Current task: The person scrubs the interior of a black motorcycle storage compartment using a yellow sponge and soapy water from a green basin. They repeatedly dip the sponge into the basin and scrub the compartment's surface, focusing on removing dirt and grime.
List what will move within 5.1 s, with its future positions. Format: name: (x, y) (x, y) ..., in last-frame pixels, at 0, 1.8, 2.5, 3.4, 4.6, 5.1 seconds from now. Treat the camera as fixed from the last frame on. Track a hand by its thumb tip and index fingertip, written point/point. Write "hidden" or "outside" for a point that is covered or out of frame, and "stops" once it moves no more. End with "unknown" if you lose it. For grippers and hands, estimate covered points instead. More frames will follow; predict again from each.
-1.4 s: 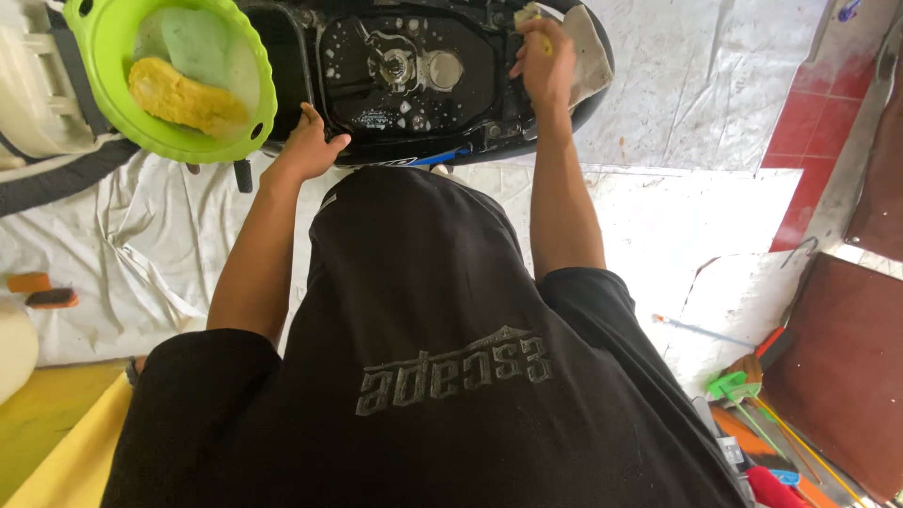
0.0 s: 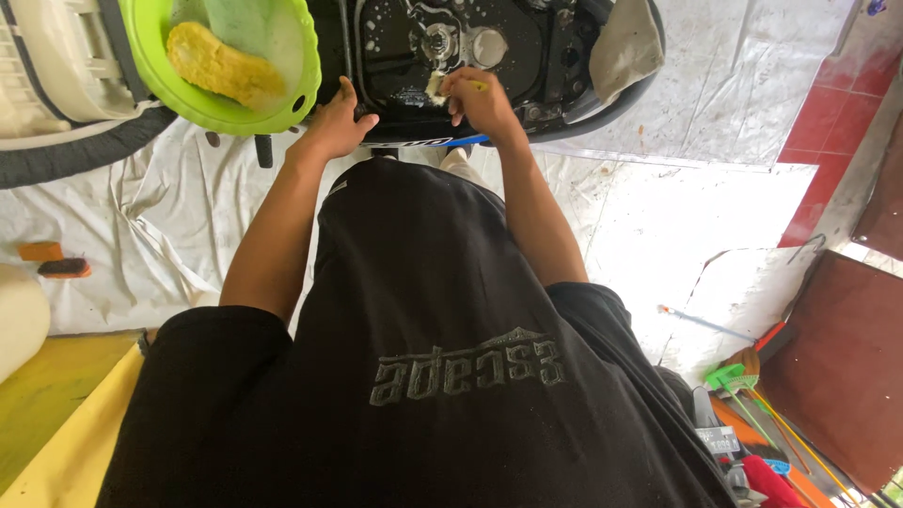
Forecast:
yellow-handled paintbrush: (451, 86) hidden (505, 24) hidden hidden hidden
left hand: (375, 118)/(340, 74) (250, 141)/(264, 182) (339, 119)/(318, 74) (350, 85)/(344, 87) (333, 63)/(327, 66) (320, 54)/(319, 63)

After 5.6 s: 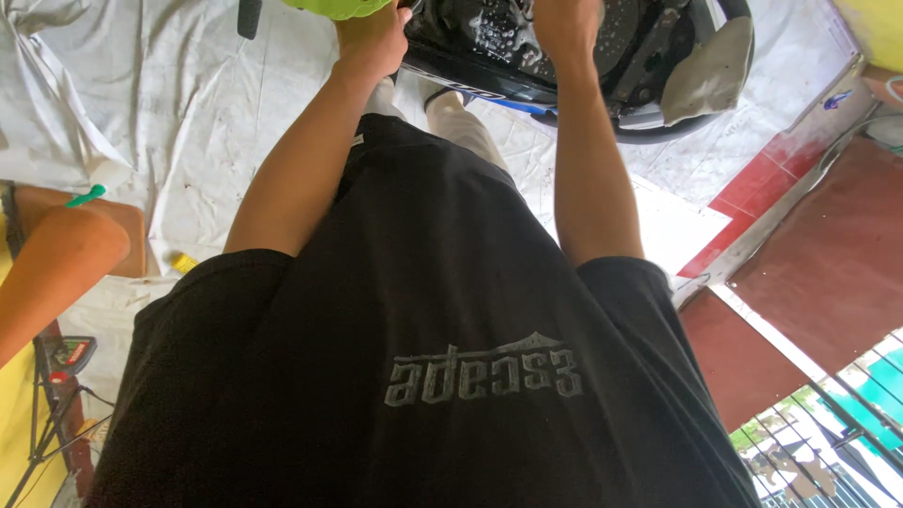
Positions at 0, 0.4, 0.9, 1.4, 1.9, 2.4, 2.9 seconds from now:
yellow-handled paintbrush: hidden (527, 11) (536, 35) (474, 50) (510, 64) (560, 85) (486, 76)
left hand: (406, 8)/(397, 14) (416, 16)/(404, 8) (419, 34)/(407, 38) (421, 43)/(409, 44) stops
right hand: outside/(550, 3) (547, 11)/(549, 7) (556, 48)/(554, 37) (500, 39)/(501, 35) (528, 70)/(528, 57) (580, 96)/(578, 82) (503, 84)/(500, 70)

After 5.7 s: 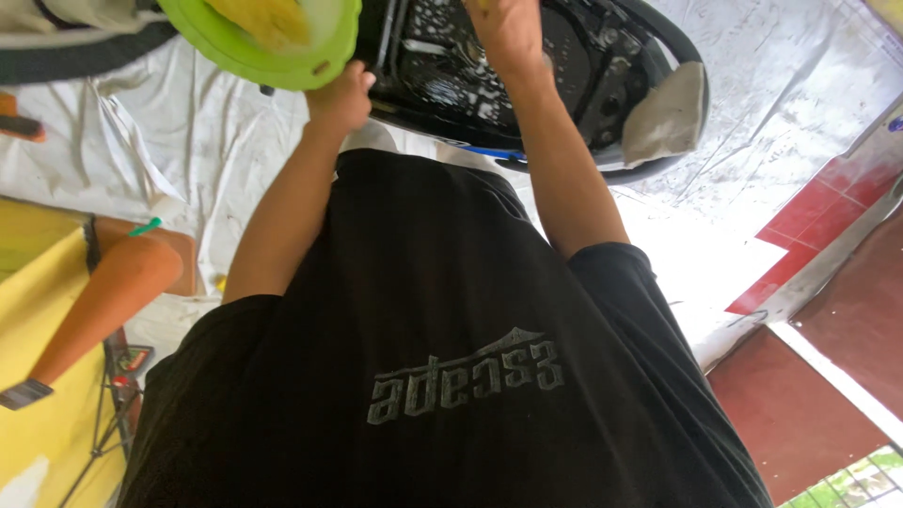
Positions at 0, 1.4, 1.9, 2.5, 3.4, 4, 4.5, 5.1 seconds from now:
yellow-handled paintbrush: hidden hidden (577, 90) (563, 82) (518, 41) (507, 96) (525, 114) (554, 115)
left hand: (367, 74)/(358, 67) (383, 90)/(373, 67) (382, 79)/(366, 57) (351, 58)/(341, 62) (348, 58)/(340, 62) (354, 73)/(351, 64) (354, 71)/(347, 67) (351, 63)/(341, 61)

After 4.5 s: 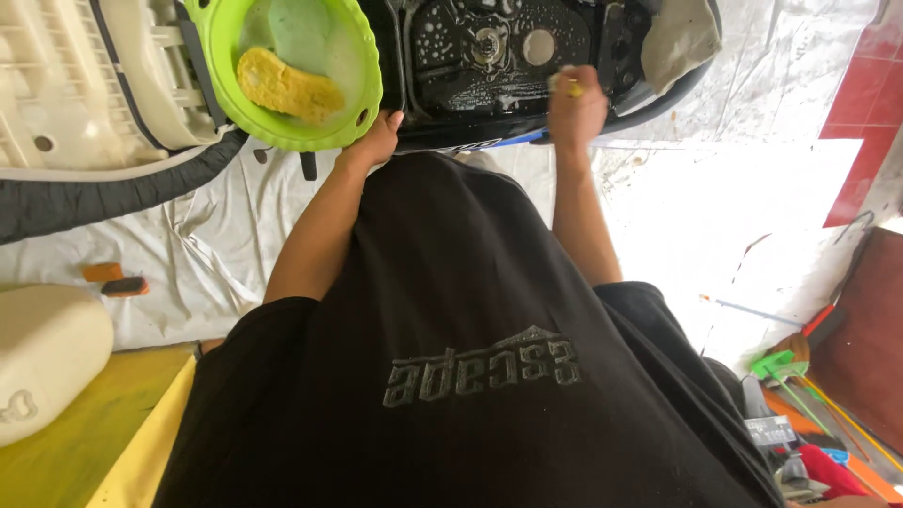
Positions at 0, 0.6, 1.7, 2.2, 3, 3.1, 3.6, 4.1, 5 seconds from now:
yellow-handled paintbrush: (567, 85) (595, 75) (608, 14) (567, 54) (330, 62) (309, 71) (299, 65) (478, 0) outside
left hand: (400, 111)/(390, 112) (397, 104)/(386, 108) (395, 103)/(377, 102) (396, 102)/(379, 100) (384, 133)/(372, 100) (381, 136)/(369, 99) (383, 143)/(366, 96) (407, 140)/(384, 97) (422, 110)/(401, 106)
right hand: (562, 72)/(558, 71) (592, 59)/(592, 61) (604, 16)/(612, 2) (571, 55)/(577, 46) (339, 66)/(337, 49) (313, 77)/(306, 62) (303, 73)/(294, 63) (502, 1)/outside outside

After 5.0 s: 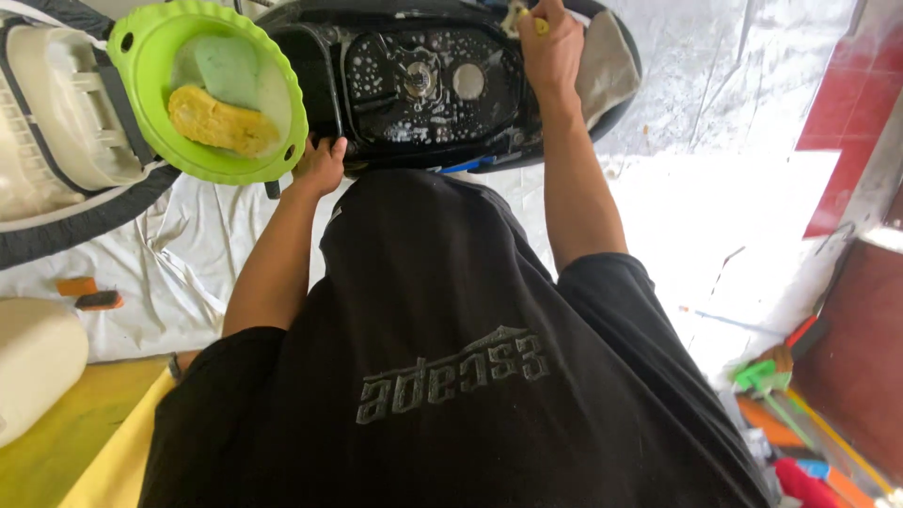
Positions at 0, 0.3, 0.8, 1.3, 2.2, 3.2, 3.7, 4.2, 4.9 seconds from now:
yellow-handled paintbrush: (526, 21) (541, 24) (538, 57) (539, 33) (529, 137) (525, 129) (527, 124) (561, 106) (569, 85)
left hand: (344, 142)/(329, 137) (348, 141)/(334, 137) (346, 141)/(333, 137) (344, 140)/(329, 135) (347, 139)/(335, 135) (359, 149)/(319, 123) (361, 149)/(324, 123) (360, 151)/(325, 121) (352, 151)/(322, 117)
right hand: (520, 16)/(530, 21) (544, 17)/(551, 23) (539, 48)/(544, 50) (532, 45)/(530, 34) (526, 141)/(527, 133) (515, 147)/(511, 140) (525, 131)/(519, 130) (552, 111)/(544, 100) (561, 82)/(557, 74)

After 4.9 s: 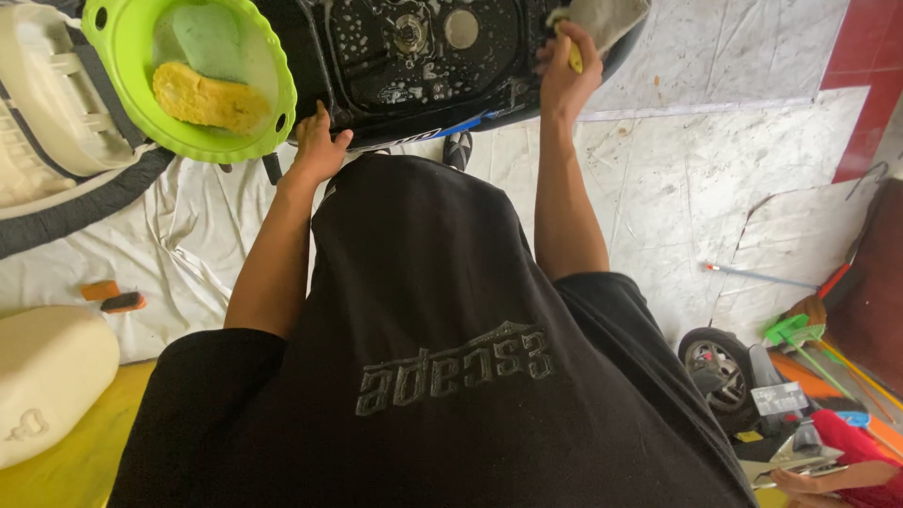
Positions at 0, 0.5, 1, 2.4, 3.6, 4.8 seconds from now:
yellow-handled paintbrush: (569, 41) (566, 49) (492, 87) (209, 74) outside outside
left hand: (349, 136)/(316, 103) (334, 130)/(326, 105) (340, 132)/(330, 104) (330, 241)/(331, 241) (393, 113)/(352, 74) (407, 109)/(362, 77)
right hand: (560, 38)/(555, 30) (568, 41)/(554, 40) (487, 79)/(475, 83) (212, 82)/(213, 71) outside outside

